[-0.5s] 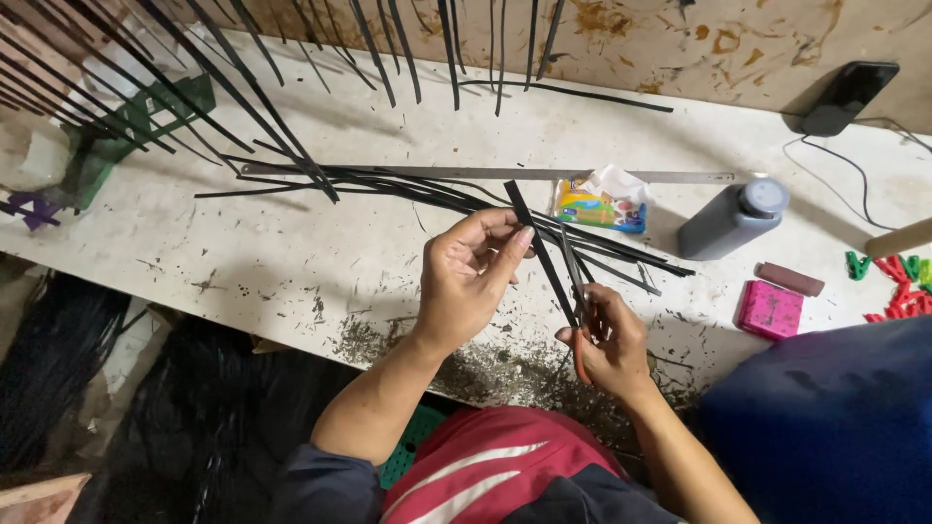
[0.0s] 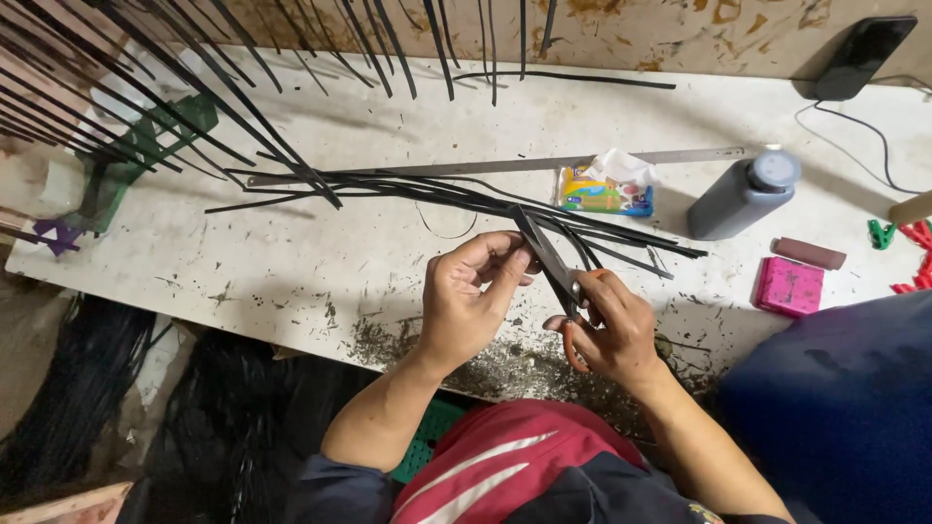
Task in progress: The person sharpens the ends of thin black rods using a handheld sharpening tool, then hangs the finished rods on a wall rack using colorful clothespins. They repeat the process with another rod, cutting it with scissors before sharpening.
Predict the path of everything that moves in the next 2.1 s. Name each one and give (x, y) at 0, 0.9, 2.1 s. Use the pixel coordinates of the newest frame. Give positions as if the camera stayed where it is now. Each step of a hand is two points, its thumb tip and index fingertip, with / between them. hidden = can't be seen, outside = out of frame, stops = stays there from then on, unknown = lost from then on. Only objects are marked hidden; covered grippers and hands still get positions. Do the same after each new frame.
thin flat black rod: (543, 262) (537, 260) (561, 270)
orange-handled scissors: (571, 294) (578, 294) (599, 290)
left hand: (527, 256)/(536, 250) (527, 256)/(527, 254) (566, 273)/(569, 268)
right hand: (549, 317)/(573, 279) (553, 319)/(575, 275) (606, 297)/(609, 273)

